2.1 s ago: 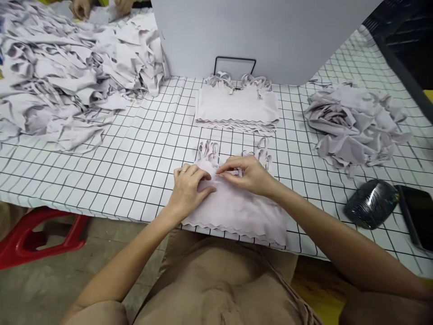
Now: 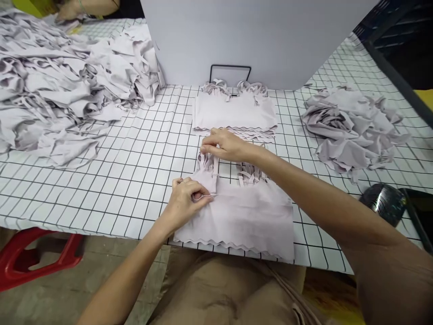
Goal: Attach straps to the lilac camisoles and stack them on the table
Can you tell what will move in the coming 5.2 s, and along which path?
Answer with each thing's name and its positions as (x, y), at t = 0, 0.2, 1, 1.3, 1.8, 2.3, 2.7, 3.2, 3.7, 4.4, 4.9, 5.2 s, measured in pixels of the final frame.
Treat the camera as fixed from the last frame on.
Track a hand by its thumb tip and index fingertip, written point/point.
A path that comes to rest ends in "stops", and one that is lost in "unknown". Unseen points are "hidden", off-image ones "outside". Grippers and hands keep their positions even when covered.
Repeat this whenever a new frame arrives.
lilac camisole: (235, 215) (240, 218) (231, 217) (231, 217) (260, 229) (266, 236) (251, 227) (236, 217) (231, 215) (240, 219) (244, 220) (245, 219)
left hand: (211, 197)/(207, 197) (210, 205)/(214, 191) (252, 160)/(254, 150) (259, 142)/(265, 134) (289, 140)/(276, 140) (315, 156)/(296, 162) (302, 147)/(291, 154) (252, 157)/(272, 165) (260, 164)/(260, 168) (259, 174)/(252, 178) (281, 171)/(266, 176) (283, 182)/(268, 184)
right hand: (200, 148)/(206, 157) (225, 146)/(219, 151) (262, 139)/(264, 143) (264, 145)/(273, 147) (297, 143)/(301, 148) (320, 151)/(310, 150) (273, 167)/(272, 168) (275, 170)/(276, 176) (260, 172)/(263, 176) (269, 171)/(269, 178) (273, 171)/(267, 174) (275, 171)/(268, 174)

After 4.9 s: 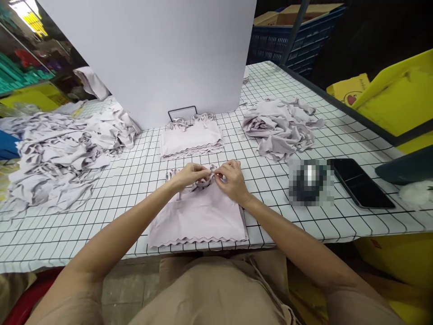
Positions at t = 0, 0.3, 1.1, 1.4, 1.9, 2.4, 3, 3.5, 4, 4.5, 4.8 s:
lilac camisole: (199, 215) (199, 214) (200, 216) (203, 220) (200, 218) (197, 220) (196, 221) (199, 220) (199, 223) (199, 227) (199, 227)
left hand: (214, 171)/(211, 178) (215, 179)/(211, 183) (194, 216)/(201, 214) (210, 204)/(207, 204) (211, 197)/(206, 201) (203, 194)/(205, 197) (201, 198)/(200, 200) (207, 200)/(204, 196) (212, 203)/(208, 203) (212, 201)/(208, 208) (212, 201)/(208, 207)
right hand: (216, 173)/(214, 177) (216, 172)/(213, 176) (218, 176)/(216, 179) (221, 172)/(218, 174) (206, 190)/(206, 195) (203, 191)/(211, 196) (204, 197)/(196, 188) (209, 186)/(209, 189) (209, 189)/(210, 192) (204, 199)/(205, 202) (205, 199)/(206, 202)

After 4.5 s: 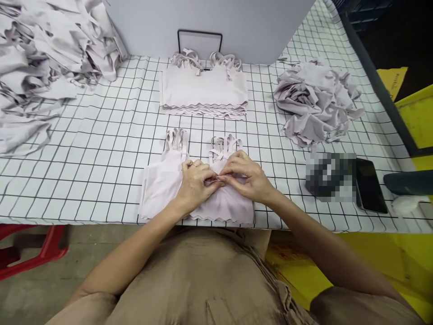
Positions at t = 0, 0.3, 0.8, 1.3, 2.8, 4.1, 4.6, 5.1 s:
lilac camisole: (203, 204) (202, 204) (202, 204) (205, 197) (202, 194) stops
left hand: (223, 179)/(216, 185) (223, 179)/(216, 184) (222, 180)/(215, 185) (222, 181)/(218, 182) (183, 161)/(184, 142) unknown
right hand: (220, 176)/(220, 180) (220, 176)/(220, 180) (223, 177)/(224, 186) (226, 127)/(235, 141) outside (186, 278)/(185, 269) unknown

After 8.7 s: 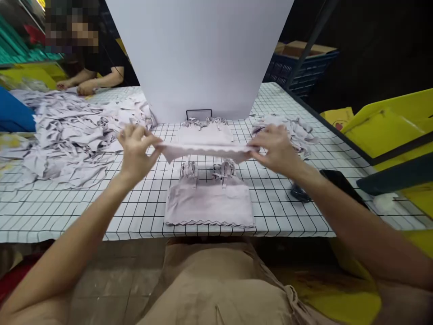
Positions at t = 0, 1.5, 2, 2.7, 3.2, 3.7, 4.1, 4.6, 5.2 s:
lilac camisole: (205, 152) (211, 195) (210, 199) (201, 194) (203, 199) (208, 205) (208, 208) (207, 207) (212, 208)
left hand: (165, 143)/(160, 142) (169, 205)/(177, 202) (168, 202)/(184, 198) (172, 159)/(176, 154) (172, 162)/(174, 169) (183, 193)/(189, 193) (183, 185)/(189, 183) (189, 192)/(191, 196) (193, 194)/(187, 193)
right hand: (247, 146)/(245, 146) (255, 208)/(249, 210) (239, 191)/(240, 193) (186, 147)/(180, 148) (178, 152)/(176, 155) (196, 175)/(196, 179) (183, 189)/(190, 193) (189, 192)/(178, 189) (194, 182)/(194, 185)

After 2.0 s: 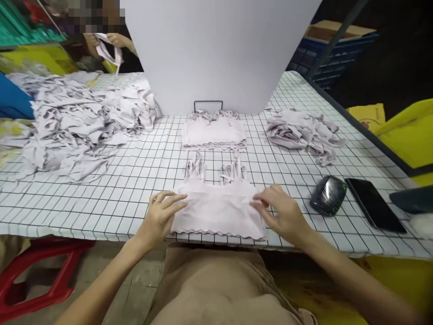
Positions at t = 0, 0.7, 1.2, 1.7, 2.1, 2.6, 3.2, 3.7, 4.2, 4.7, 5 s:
lilac camisole: (218, 209) (207, 202) (210, 209) (215, 214) (215, 218) (214, 216) (218, 215) stops
left hand: (170, 207)/(188, 203) (176, 159)/(181, 152) (175, 163)/(178, 172) (187, 201)/(193, 200) (188, 192)/(194, 188) (193, 198)/(196, 203) (197, 198)/(191, 196) (196, 196)/(194, 199) stops
right hand: (252, 201)/(253, 203) (192, 146)/(185, 146) (183, 152)/(180, 155) (202, 181)/(203, 185) (187, 195)/(195, 200) (194, 200)/(182, 195) (199, 185)/(199, 189) (195, 191)/(194, 195) stops

